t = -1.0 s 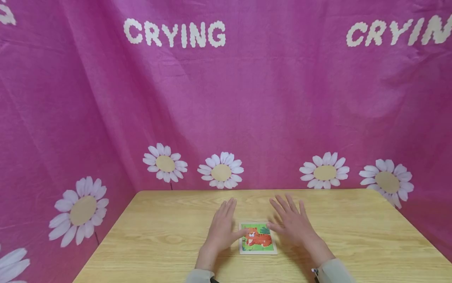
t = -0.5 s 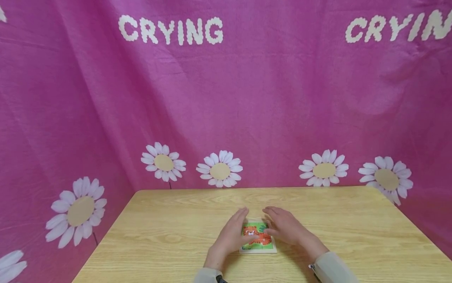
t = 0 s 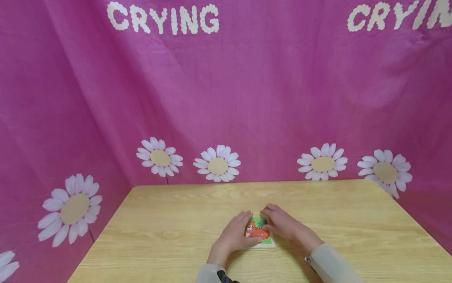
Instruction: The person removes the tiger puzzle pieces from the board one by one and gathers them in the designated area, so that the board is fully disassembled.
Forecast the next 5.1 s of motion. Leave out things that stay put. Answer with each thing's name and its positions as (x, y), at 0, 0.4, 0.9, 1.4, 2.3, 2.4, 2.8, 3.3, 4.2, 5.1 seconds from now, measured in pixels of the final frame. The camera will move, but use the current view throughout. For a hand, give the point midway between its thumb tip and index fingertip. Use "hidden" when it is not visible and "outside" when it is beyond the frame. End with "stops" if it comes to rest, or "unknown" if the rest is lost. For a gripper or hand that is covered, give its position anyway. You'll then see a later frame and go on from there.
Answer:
green puzzle piece with dark leaf: (261, 222) (262, 221) (261, 222) (260, 222) (261, 221) (261, 221) (263, 220) (266, 219) (277, 219) (285, 218)
right hand: (262, 216) (262, 218) (262, 218) (262, 218) (265, 214) (265, 214) (265, 212) (269, 211) (279, 212) (286, 212)

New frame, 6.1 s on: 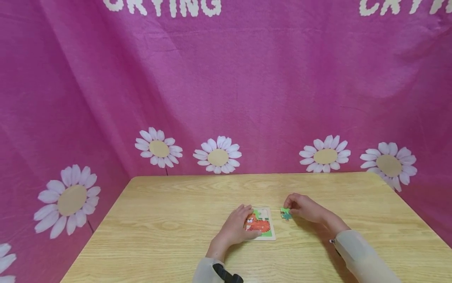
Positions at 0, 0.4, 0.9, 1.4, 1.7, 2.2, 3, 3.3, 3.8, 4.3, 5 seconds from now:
orange tiger back puzzle piece: (266, 224) (266, 224) (266, 224) (266, 224) (265, 224) (264, 224) (263, 223) (263, 223) (263, 223) (267, 218) (278, 215)
right hand: (287, 207) (283, 207) (270, 213) (264, 218) (264, 218) (265, 218) (266, 215) (266, 215) (265, 215) (269, 211) (280, 208)

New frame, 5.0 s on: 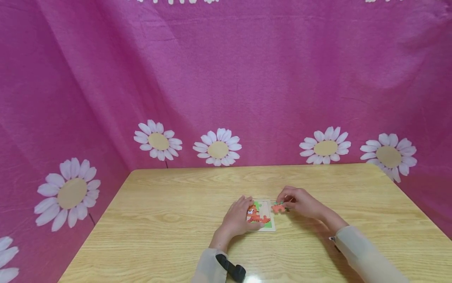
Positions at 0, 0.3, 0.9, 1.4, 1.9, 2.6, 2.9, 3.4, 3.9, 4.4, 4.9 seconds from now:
orange tiger back puzzle piece: (278, 208) (284, 207) (294, 207) (299, 207) stops
right hand: (280, 201) (285, 200) (294, 200) (301, 200) (302, 200) (302, 199) (302, 199) (299, 199) (287, 205) (274, 211) (266, 216)

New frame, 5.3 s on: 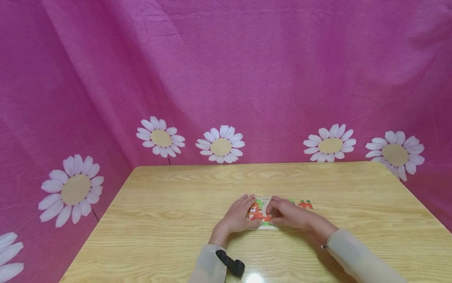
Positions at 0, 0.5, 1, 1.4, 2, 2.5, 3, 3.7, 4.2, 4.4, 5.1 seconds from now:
orange and green corner puzzle piece: (268, 221) (269, 221) (269, 221) (269, 220) (275, 216) (286, 213) (294, 211) (305, 209) (313, 207) (316, 207) (322, 206)
right hand: (269, 214) (269, 214) (270, 213) (271, 211) (277, 208) (287, 205) (294, 204) (305, 201) (313, 199) (315, 198) (321, 198)

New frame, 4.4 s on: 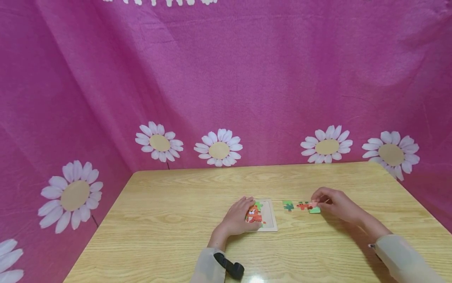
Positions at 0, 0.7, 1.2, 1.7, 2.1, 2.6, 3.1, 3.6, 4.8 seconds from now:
right hand: (313, 199) (319, 199) (320, 199) (319, 198) (319, 199) (318, 198) (311, 197) (292, 200) (261, 202)

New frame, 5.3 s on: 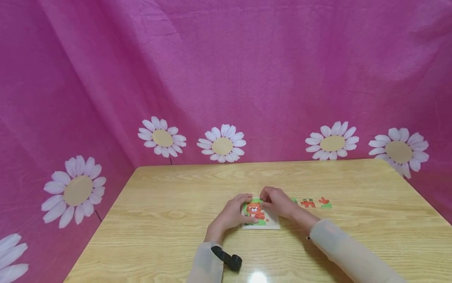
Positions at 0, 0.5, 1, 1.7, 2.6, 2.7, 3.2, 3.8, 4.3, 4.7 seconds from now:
green and orange tiger head puzzle piece: (258, 203) (258, 202) (258, 203) (257, 202) (262, 202) (263, 202) (271, 204) (282, 208) (288, 211) (293, 213)
right hand: (262, 199) (261, 198) (261, 198) (263, 196) (268, 196) (270, 197) (277, 199) (287, 203) (294, 206) (298, 207)

